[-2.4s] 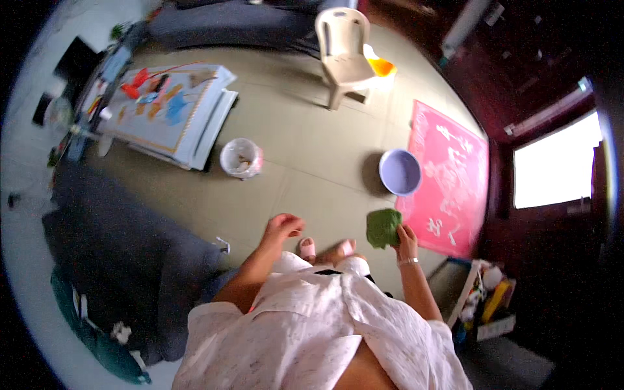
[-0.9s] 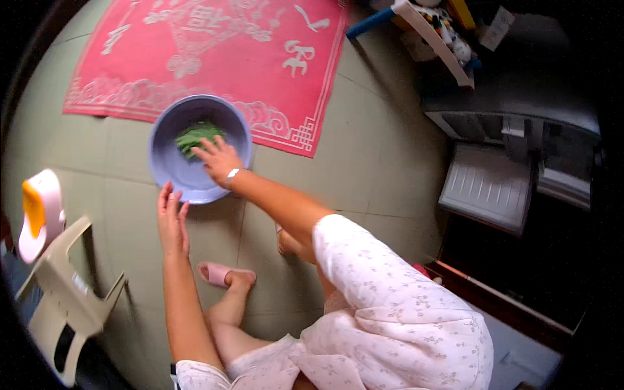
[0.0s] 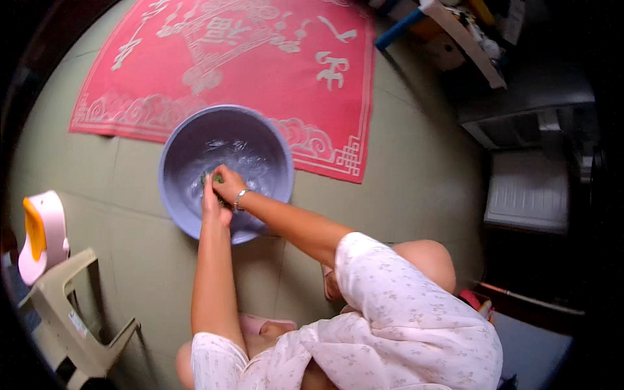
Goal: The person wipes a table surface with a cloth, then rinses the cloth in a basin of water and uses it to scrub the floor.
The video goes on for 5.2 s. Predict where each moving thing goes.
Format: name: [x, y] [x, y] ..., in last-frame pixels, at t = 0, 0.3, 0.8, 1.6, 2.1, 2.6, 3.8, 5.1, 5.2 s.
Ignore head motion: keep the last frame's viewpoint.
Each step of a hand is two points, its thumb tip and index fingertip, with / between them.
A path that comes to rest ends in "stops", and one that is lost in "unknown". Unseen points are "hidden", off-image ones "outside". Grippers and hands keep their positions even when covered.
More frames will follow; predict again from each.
green cloth: [215, 181] [203, 194] [224, 174] [210, 187] [226, 174] [224, 191] hidden [186, 149] [188, 150]
left hand: [209, 174]/[219, 171] [197, 175]/[207, 176] [200, 160]/[216, 161] [163, 171]/[181, 165] [202, 186]/[178, 176] [221, 196]/[206, 186] [193, 184]/[204, 177] [155, 163]/[159, 157] [155, 162]/[158, 155]
right hand: [210, 178]/[215, 171] [187, 198]/[196, 191] [218, 145]/[224, 147] [234, 156]/[233, 161] [243, 149]/[235, 128] [244, 179]/[222, 173] [186, 201]/[198, 201] [199, 110]/[204, 104] [199, 109]/[205, 102]

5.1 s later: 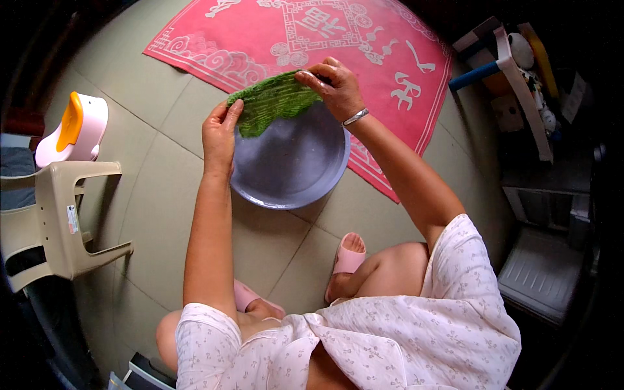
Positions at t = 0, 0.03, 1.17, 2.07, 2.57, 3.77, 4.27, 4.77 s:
green cloth: [273, 100] [274, 102] [299, 144] [297, 153] [269, 166] [292, 157] [287, 157] [277, 155]
left hand: [239, 100]/[244, 98] [240, 99]/[244, 96] [288, 125]/[296, 127] [293, 163]/[288, 158] [271, 149]/[283, 151] [299, 165]/[282, 127] [272, 169]/[267, 146] [283, 157]/[280, 139]
right hand: [299, 73]/[303, 71] [299, 72]/[304, 70] [283, 145]/[289, 144] [305, 136]/[302, 118] [257, 175]/[268, 172] [281, 144]/[284, 139] [299, 153]/[301, 134] [285, 149]/[281, 143]

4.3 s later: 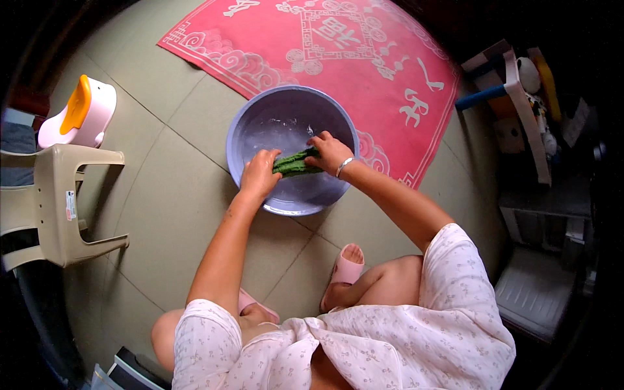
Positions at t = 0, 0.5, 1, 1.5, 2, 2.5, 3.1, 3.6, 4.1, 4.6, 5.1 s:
green cloth: [295, 164] [287, 160] [295, 151] [301, 167] [294, 160] [287, 151] [302, 158] [313, 163] [290, 125] [144, 245] hidden
left hand: [280, 174]/[277, 151] [292, 164]/[291, 145] [287, 135]/[304, 142] [294, 142]/[301, 161] [308, 149]/[300, 161] [286, 135]/[290, 143] [305, 149]/[302, 162] [304, 152]/[295, 161] [278, 127]/[273, 130] [86, 269]/[99, 255] unknown
right hand: [308, 161]/[311, 142] [296, 156]/[292, 149] [293, 174]/[293, 151] [307, 159]/[287, 139] [297, 171]/[300, 170] [306, 159]/[281, 131] [304, 163]/[308, 159] [303, 178]/[301, 171] [296, 124]/[286, 113] [169, 249]/[154, 236] [123, 330]/[123, 326]

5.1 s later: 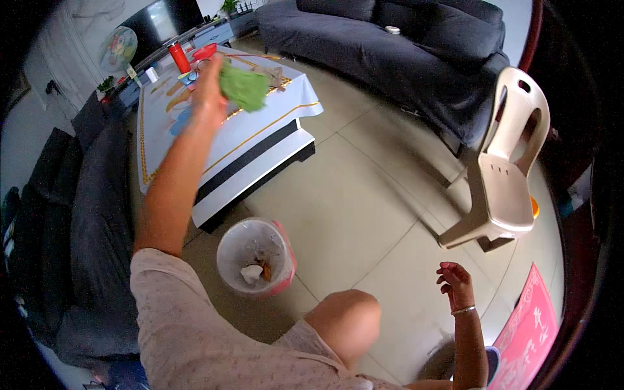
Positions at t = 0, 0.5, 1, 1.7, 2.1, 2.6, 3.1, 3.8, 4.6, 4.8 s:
green cloth: [243, 88] [192, 119] [192, 119] hidden hidden hidden hidden hidden hidden hidden
gray-brown cloth: [272, 76] [272, 76] [312, 83] [487, 364] [478, 377] [492, 377] [478, 384] [456, 375] [477, 374] [477, 371]
left hand: [215, 53]/[226, 57] [245, 84]/[236, 69] [305, 79]/[301, 69] [506, 355]/[502, 357] [495, 363]/[492, 363] [518, 369]/[514, 369] [506, 372]/[502, 373] [450, 374]/[465, 375] [489, 369]/[477, 377] [474, 370]/[466, 375]
right hand: [446, 268]/[443, 265] [438, 268]/[436, 265] [444, 297]/[440, 295] [485, 369]/[483, 362] [477, 388]/[480, 382] outside/[485, 388] outside [444, 384]/[456, 380] [492, 376]/[487, 375] [488, 364]/[483, 366]

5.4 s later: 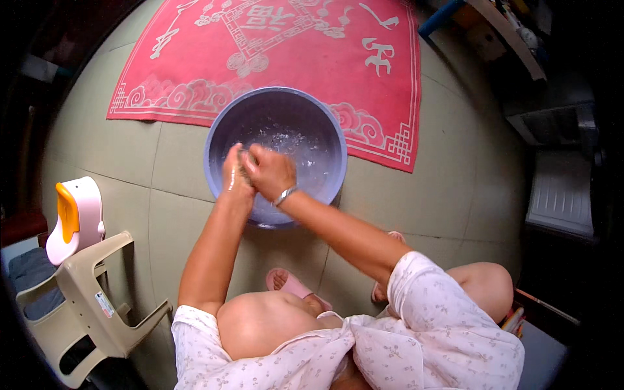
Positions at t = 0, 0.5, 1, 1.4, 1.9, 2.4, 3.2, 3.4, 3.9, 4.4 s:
gray-brown cloth: [246, 164] [244, 160] [231, 146] [261, 137] [264, 133] [276, 162] [274, 168] [279, 174] [282, 166] [268, 168]
left hand: [239, 141]/[251, 146] [226, 136]/[252, 129] [241, 132]/[254, 124] [243, 117]/[264, 119] [214, 121]/[214, 124] [238, 155]/[241, 157] [268, 194]/[270, 177] [253, 179]/[257, 170] [273, 182]/[255, 142] [239, 159]/[246, 153]
right hand: [244, 153]/[253, 159] [238, 153]/[242, 136] [236, 155]/[230, 146] [257, 94]/[254, 104] [287, 110]/[290, 113] [307, 140]/[305, 135] [295, 179]/[282, 175] [302, 161]/[298, 159] [263, 141]/[263, 146] [279, 156]/[274, 148]

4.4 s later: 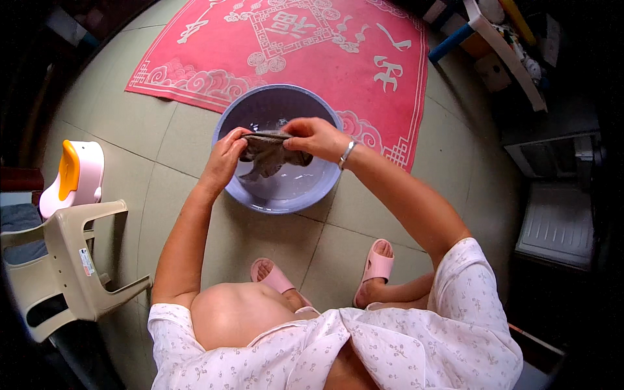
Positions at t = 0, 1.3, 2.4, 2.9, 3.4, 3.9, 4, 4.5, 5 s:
gray-brown cloth: [270, 153] [269, 161] [252, 167] [257, 152] [271, 163] [262, 160] [252, 161] [263, 163] [274, 164]
left hand: [246, 140]/[252, 136] [243, 155]/[247, 147] [254, 147]/[267, 157] [227, 144]/[239, 145] [261, 146]/[260, 151] [267, 143]/[272, 153] [254, 140]/[260, 152] [247, 138]/[254, 149] [253, 147]/[242, 143]
right hand: [282, 143]/[279, 136] [288, 144]/[285, 139] [245, 170]/[252, 163] [213, 160]/[226, 163] [284, 146]/[289, 147] [262, 163]/[268, 158] [244, 167]/[250, 160] [240, 147]/[248, 155] [301, 149]/[307, 150]

